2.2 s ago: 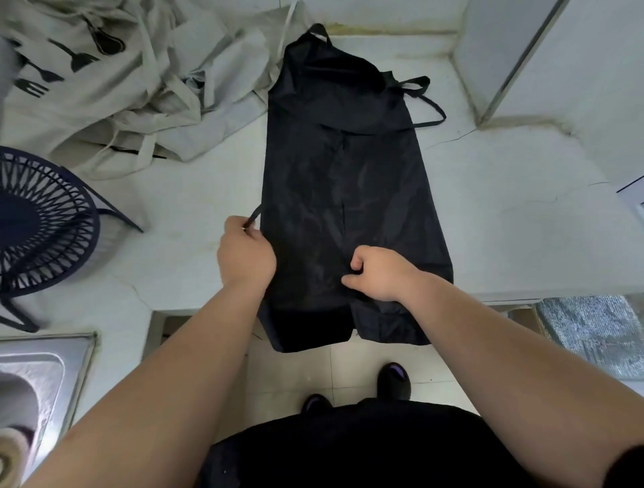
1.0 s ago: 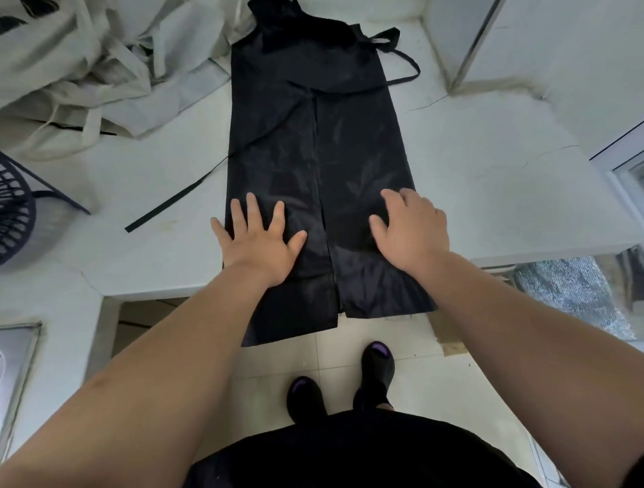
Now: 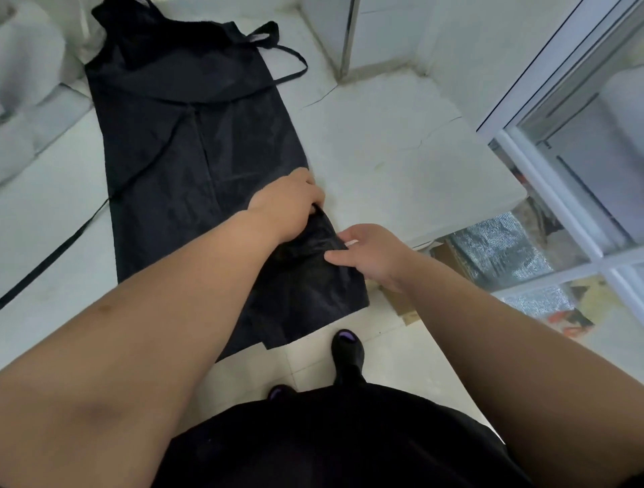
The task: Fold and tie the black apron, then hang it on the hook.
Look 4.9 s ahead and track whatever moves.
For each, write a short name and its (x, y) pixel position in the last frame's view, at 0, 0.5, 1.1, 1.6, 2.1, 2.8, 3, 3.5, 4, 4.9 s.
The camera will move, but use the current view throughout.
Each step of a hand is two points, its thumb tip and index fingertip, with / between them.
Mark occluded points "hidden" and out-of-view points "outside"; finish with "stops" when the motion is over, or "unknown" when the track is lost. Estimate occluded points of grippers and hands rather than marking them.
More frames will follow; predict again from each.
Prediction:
black apron with yellow print: (216, 176) (213, 172) (217, 187) (224, 181) (220, 169) (211, 149) (216, 154) (236, 171) (227, 160) (226, 158)
left hand: (306, 200)/(316, 204) (259, 202)/(265, 183) (216, 258)/(182, 228) (222, 234)/(206, 223) (200, 191)/(174, 170) (176, 158)/(167, 145) (176, 198)/(168, 185) (194, 213)/(186, 204) (195, 124)/(186, 119) (97, 125)/(70, 118)
right hand: (322, 252)/(327, 253) (328, 216)/(347, 216) (278, 247)/(286, 213) (285, 214)/(295, 208) (248, 179)/(256, 148) (222, 154)/(230, 127) (234, 172)/(237, 153) (264, 188)/(265, 173) (220, 90)/(227, 83) (271, 82)/(283, 77)

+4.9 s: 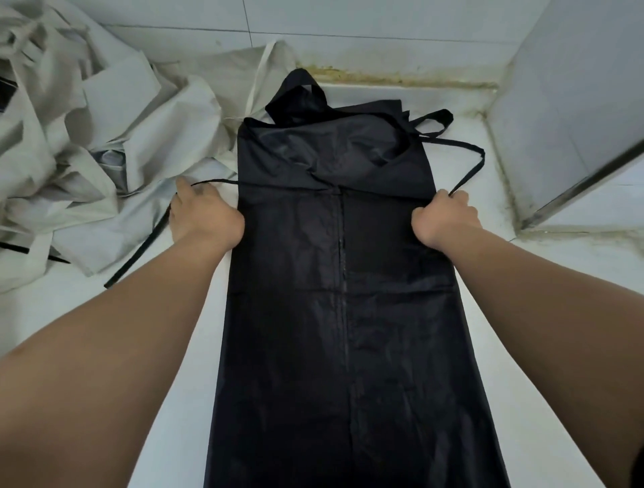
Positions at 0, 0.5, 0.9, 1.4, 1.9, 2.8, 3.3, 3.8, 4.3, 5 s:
black apron with yellow print: (342, 282) (347, 325) (352, 349) (356, 390) (360, 448) (355, 396) (354, 381) (355, 373) (358, 363) (358, 337)
left hand: (224, 213)/(201, 194) (239, 260)/(236, 238) (239, 410)/(218, 371) (247, 486)/(229, 455) outside outside outside/(364, 477) outside/(273, 472) (220, 455)/(229, 446) (303, 467)/(310, 419)
right hand: (427, 209)/(441, 200) (419, 266)/(418, 236) (455, 377)/(451, 333) (481, 471)/(502, 401) outside outside outside/(399, 454) outside/(433, 462) (490, 479)/outside (457, 459)/(431, 410)

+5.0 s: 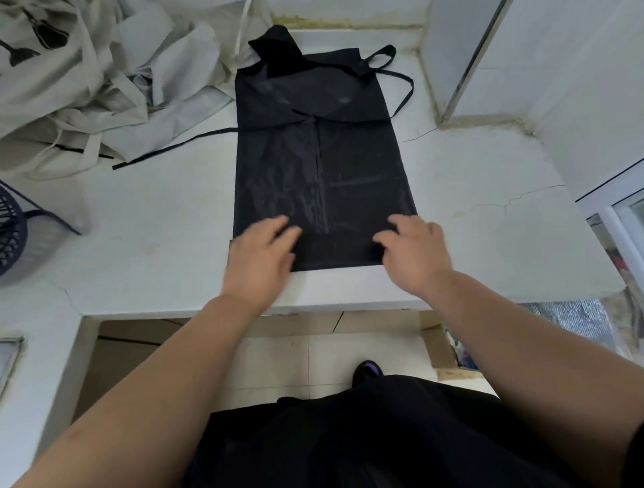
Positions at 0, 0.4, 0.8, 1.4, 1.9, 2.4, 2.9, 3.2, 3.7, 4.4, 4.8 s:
black apron with yellow print: (318, 166) (319, 161) (320, 151) (320, 148) (320, 147) (334, 152) (329, 160) (315, 157) (316, 147) (321, 162) (321, 161)
left hand: (288, 253)/(292, 228) (321, 276)/(312, 234) (291, 227)/(295, 234) (262, 224)/(263, 191) (322, 242)/(304, 207) (309, 244)/(304, 238) (328, 236)/(334, 207) (332, 245)/(307, 206) (283, 217)/(283, 224) (318, 234)/(307, 203) (298, 221)/(299, 192)
right hand: (388, 245)/(374, 226) (365, 246)/(364, 233) (386, 234)/(375, 231) (398, 217)/(396, 180) (360, 220)/(362, 207) (377, 218)/(397, 226) (373, 222)/(359, 198) (350, 239)/(354, 198) (351, 218)/(375, 215) (338, 237)/(344, 200) (347, 231)/(348, 202)

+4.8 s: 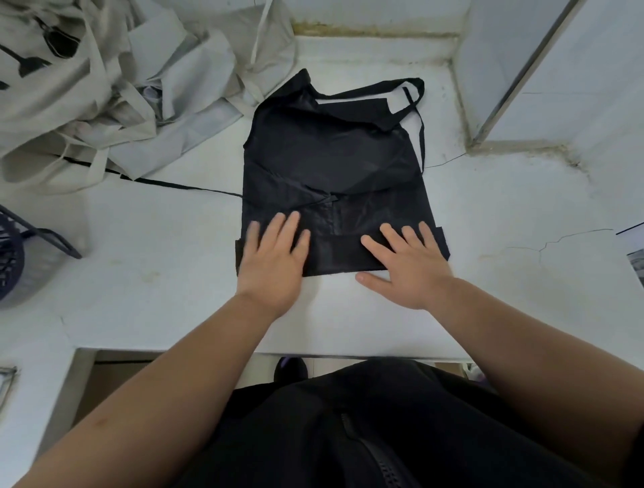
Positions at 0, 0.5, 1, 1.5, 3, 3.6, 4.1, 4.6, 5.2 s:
left hand: (305, 256)/(309, 223) (308, 259)/(313, 250) (315, 239)/(313, 228) (291, 236)/(273, 236) (289, 246)/(301, 218) (281, 237)/(229, 209) (285, 233)/(267, 207) (293, 254)/(294, 230) (325, 225)/(322, 199)
right hand: (359, 270)/(362, 234) (360, 245)/(394, 259) (380, 234)/(383, 221) (383, 235)/(394, 219) (389, 220)/(381, 196) (396, 212)/(448, 201) (392, 216)/(400, 194) (364, 235)/(377, 235) (360, 211)/(373, 188)

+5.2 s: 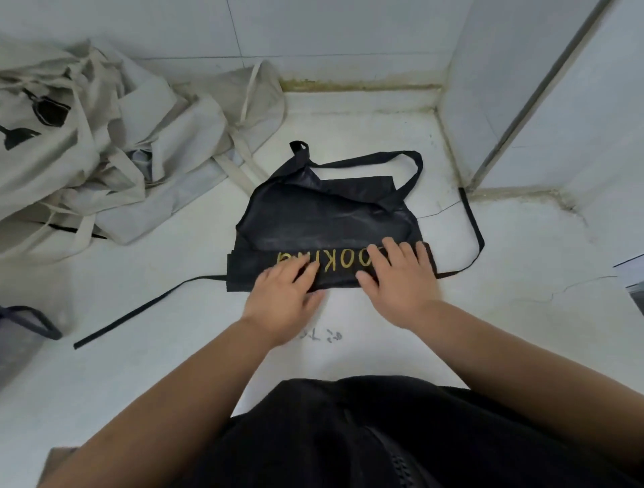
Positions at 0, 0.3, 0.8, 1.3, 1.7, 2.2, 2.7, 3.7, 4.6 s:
black apron with yellow print: (327, 236) (325, 233) (326, 237) (331, 235) (328, 240) (342, 270) (333, 289) (332, 284) (331, 280)
left hand: (322, 285)/(317, 256) (328, 295)/(316, 251) (293, 284)/(306, 255) (302, 250)/(290, 244) (298, 258)/(317, 229) (327, 300)/(326, 281) (278, 244)/(277, 213) (283, 189)/(260, 151) (329, 346)/(326, 296)
right hand: (358, 270)/(369, 242) (355, 277)/(363, 242) (367, 272)/(363, 251) (376, 237)/(380, 240) (379, 246)/(369, 218) (389, 283)/(389, 283) (383, 232)/(385, 221) (371, 191)/(378, 169) (348, 322)/(355, 299)

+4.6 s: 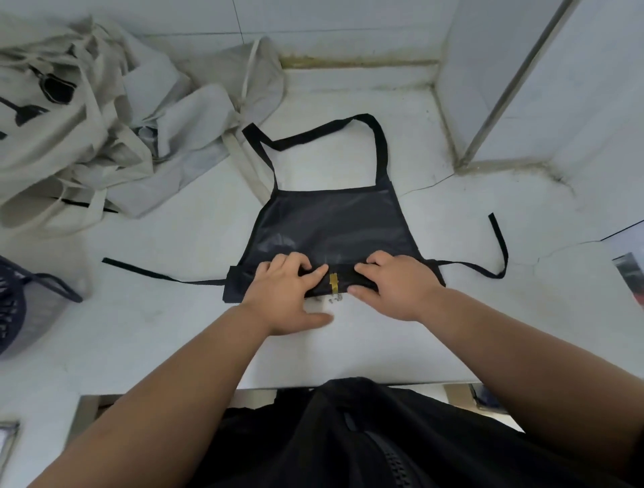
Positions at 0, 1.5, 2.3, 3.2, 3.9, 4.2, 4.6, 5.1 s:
black apron with yellow print: (332, 247) (326, 221) (326, 219) (311, 220) (316, 254) (337, 261) (346, 263) (340, 245)
left hand: (330, 306)/(327, 263) (303, 220)/(293, 222) (291, 202)/(286, 204) (259, 228)/(248, 204) (270, 246)/(247, 248) (271, 280)/(287, 260) (276, 288)/(285, 265) (288, 261)/(293, 225)
right hand: (348, 284)/(355, 265) (358, 216)/(365, 215) (354, 193)/(373, 202) (349, 224)/(364, 191) (352, 267)/(366, 229) (356, 264)/(381, 222) (386, 250)/(415, 241) (375, 233)/(387, 246)

